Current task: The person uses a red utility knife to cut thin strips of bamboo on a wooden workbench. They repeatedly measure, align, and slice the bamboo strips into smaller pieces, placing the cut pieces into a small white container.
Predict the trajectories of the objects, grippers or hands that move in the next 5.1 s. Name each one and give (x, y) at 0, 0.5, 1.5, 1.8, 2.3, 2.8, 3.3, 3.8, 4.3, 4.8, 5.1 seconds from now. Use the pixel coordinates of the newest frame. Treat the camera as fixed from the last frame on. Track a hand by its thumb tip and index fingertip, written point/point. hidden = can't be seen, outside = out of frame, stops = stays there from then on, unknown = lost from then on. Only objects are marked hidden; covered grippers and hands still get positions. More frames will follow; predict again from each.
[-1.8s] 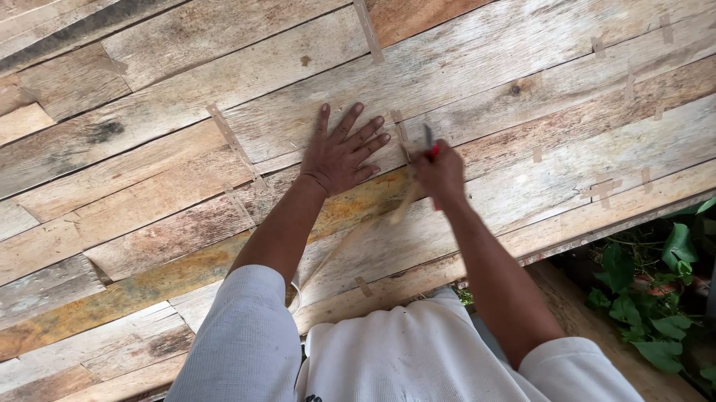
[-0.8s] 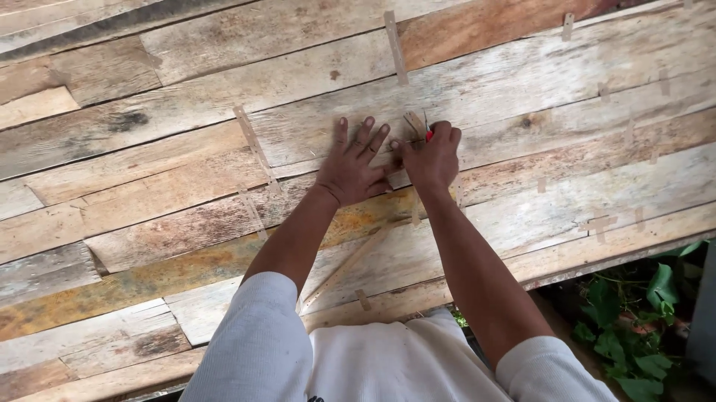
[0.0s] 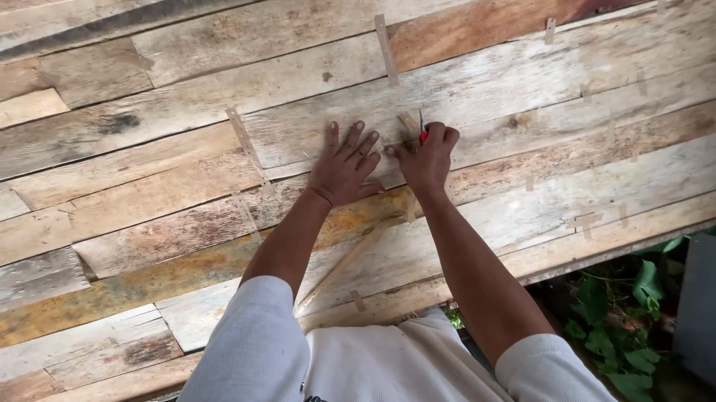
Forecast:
red utility knife: (424, 137) (429, 139) (439, 131) (469, 149) (450, 138) (447, 132) (448, 125) (449, 116) (447, 156) (450, 132) (422, 134)
long thin tan strip: (386, 226) (386, 224) (390, 210) (405, 202) (406, 198) (407, 196) (410, 194) (409, 192) (408, 202) (407, 197) (403, 202)
left hand: (384, 190)/(380, 153) (383, 181)/(391, 142) (387, 170)/(389, 139) stops
right hand: (392, 151)/(426, 133) (402, 151)/(431, 135) (426, 126)/(434, 120) (419, 145)/(426, 128) (410, 134)/(415, 120) (414, 139)/(414, 128) (416, 136)/(401, 119) (418, 133)/(404, 118) (418, 152)/(409, 133) (426, 129)/(438, 106) (402, 140)/(425, 121)

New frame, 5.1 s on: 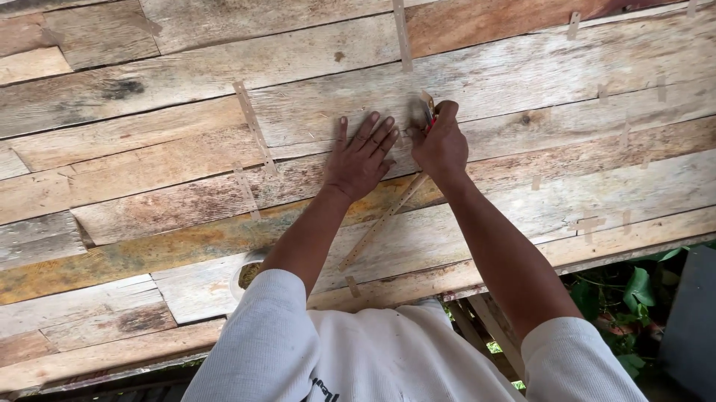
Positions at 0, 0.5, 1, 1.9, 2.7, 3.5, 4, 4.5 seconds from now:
red utility knife: (433, 126) (435, 142) (427, 136) (434, 140) (435, 209) (355, 320) (309, 337) (289, 310)
long thin tan strip: (407, 194) (406, 196) (405, 199) (409, 195) (398, 203) (331, 301) (277, 316) (279, 299)
left hand: (394, 161)/(398, 130) (382, 166)/(383, 132) (384, 168)/(387, 134) (383, 167)/(387, 133) (379, 169)/(382, 148) (315, 289)/(315, 284) (238, 301)/(237, 293) (261, 296)/(209, 272)
right hand: (412, 131)/(437, 113) (412, 131)/(440, 113) (396, 142)/(432, 115) (410, 133)/(442, 111) (420, 189)/(425, 179) (332, 312)/(336, 299) (287, 326)/(292, 327) (274, 312)/(291, 310)

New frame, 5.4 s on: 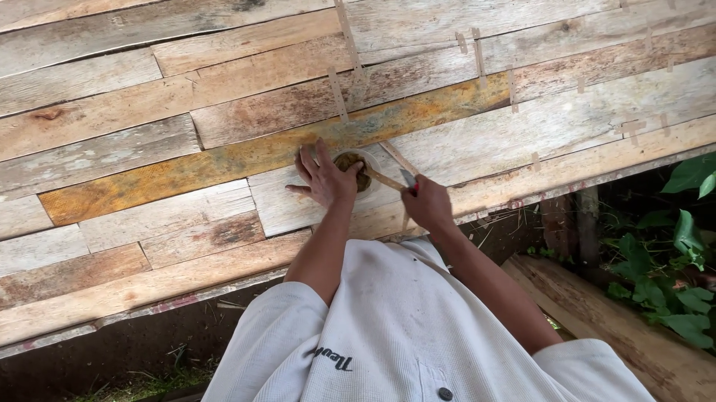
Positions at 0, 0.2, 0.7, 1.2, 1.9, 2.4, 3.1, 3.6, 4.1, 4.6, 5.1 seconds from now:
red utility knife: (415, 194) (446, 204) (432, 175) (446, 155) (452, 122) (456, 123) (455, 117) (443, 105) (438, 102) (431, 102) (431, 105)
long thin tan strip: (397, 184) (425, 188) (415, 169) (424, 145) (429, 140) (433, 139) (433, 136) (419, 132) (416, 127) stops
left hand: (358, 163)/(319, 141) (359, 165)/(319, 141) (406, 137)/(402, 139) (407, 120)/(406, 121) (404, 79)/(403, 50) (405, 87)/(406, 60) (403, 86)/(407, 58) (389, 58)/(390, 35) (417, 70)/(422, 46) (406, 80)/(409, 55) (415, 71)/(415, 47)
right hand: (402, 194)/(410, 195) (426, 190)/(431, 197) (413, 156)/(416, 161) (428, 139)/(430, 145) (443, 103)/(441, 112) (448, 103)/(446, 111) (446, 98)/(445, 105) (429, 95)/(432, 104) (427, 94)/(431, 104) (421, 93)/(426, 103) (421, 98)/(425, 107)

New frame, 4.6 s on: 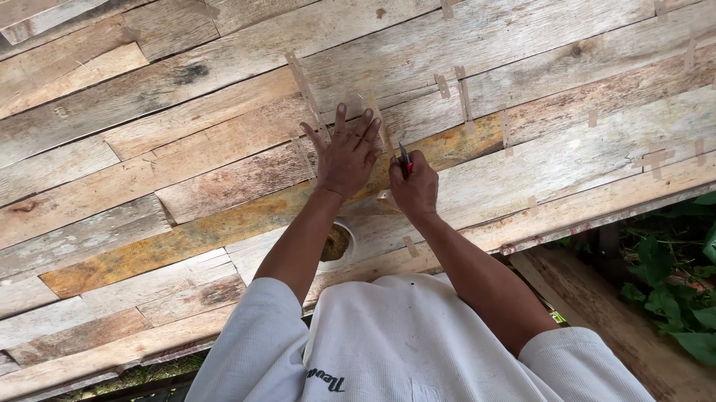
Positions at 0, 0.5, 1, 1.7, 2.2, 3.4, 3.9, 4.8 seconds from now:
red utility knife: (407, 170) (408, 168) (408, 167) (411, 167) (421, 117) (409, 92) (410, 100) (445, 115)
long thin tan strip: (386, 195) (386, 192) (385, 192) (388, 194) (414, 183) (405, 177) (405, 179) (411, 181)
left hand: (377, 147)/(380, 118) (388, 136)/(387, 106) (386, 135)/(385, 104) (381, 127)/(379, 96) (381, 133)/(375, 91) (382, 130)/(361, 87) (384, 132)/(363, 87) (387, 135)/(365, 90)
right hand: (395, 161)/(402, 169) (397, 161)/(403, 169) (396, 162)/(402, 168) (397, 163)/(405, 170) (379, 114)/(408, 97) (368, 106)/(407, 91) (378, 110)/(409, 92) (416, 126)/(408, 114)

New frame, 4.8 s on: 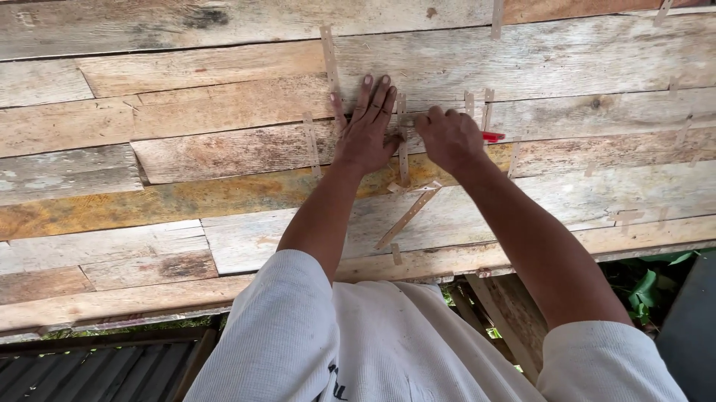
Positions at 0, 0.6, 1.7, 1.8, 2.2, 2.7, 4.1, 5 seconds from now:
red utility knife: (461, 132) (423, 171) (427, 139) (421, 124) (418, 121) (424, 135) (373, 271) (354, 258)
long thin tan strip: (412, 189) (401, 186) (399, 157) (391, 148) (391, 149) (401, 154) (349, 260) (344, 254)
left hand: (402, 138)/(392, 86) (401, 137)/(395, 87) (393, 129)/(396, 91) (392, 130)/(395, 91) (387, 132)/(405, 98) (389, 143)/(405, 104) (322, 245)/(323, 236) (326, 246)/(272, 213)
right hand: (430, 136)/(425, 121) (400, 164)/(417, 158) (409, 122)/(419, 131) (403, 115)/(415, 121) (404, 116)/(417, 117) (404, 126)/(416, 122) (355, 267)/(357, 261) (343, 262)/(352, 255)

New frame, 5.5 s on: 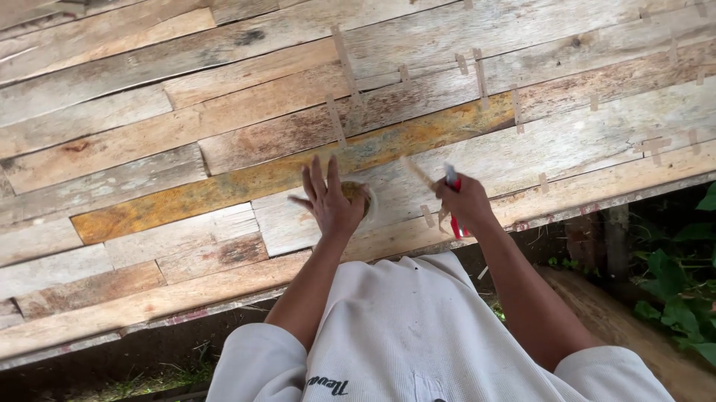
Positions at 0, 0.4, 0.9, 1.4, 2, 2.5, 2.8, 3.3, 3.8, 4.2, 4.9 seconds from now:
red utility knife: (454, 199) (461, 163) (457, 127) (419, 78) (467, 141) (439, 151) (438, 153) (436, 159) (438, 159) stops
long thin tan strip: (439, 198) (445, 168) (444, 135) (407, 103) (432, 142) (411, 157) (411, 160) stops
left hand: (365, 183)/(332, 156) (405, 107)/(406, 79) (409, 109)/(408, 78) (409, 110)/(409, 80) (401, 121)/(407, 78) (404, 113)/(410, 80) (411, 112)/(413, 80) (420, 116)/(420, 82) (421, 134)/(422, 81) (415, 111)/(422, 84) (424, 140)/(418, 78)
right hand: (435, 190)/(436, 195) (447, 144)/(448, 151) (442, 109)/(443, 117) (406, 54)/(407, 67) (449, 130)/(451, 137) (427, 135)/(430, 144) (427, 138)/(428, 146) (425, 145)/(427, 150) (425, 144)/(428, 151) (427, 144)/(430, 152) (429, 148)/(433, 154)

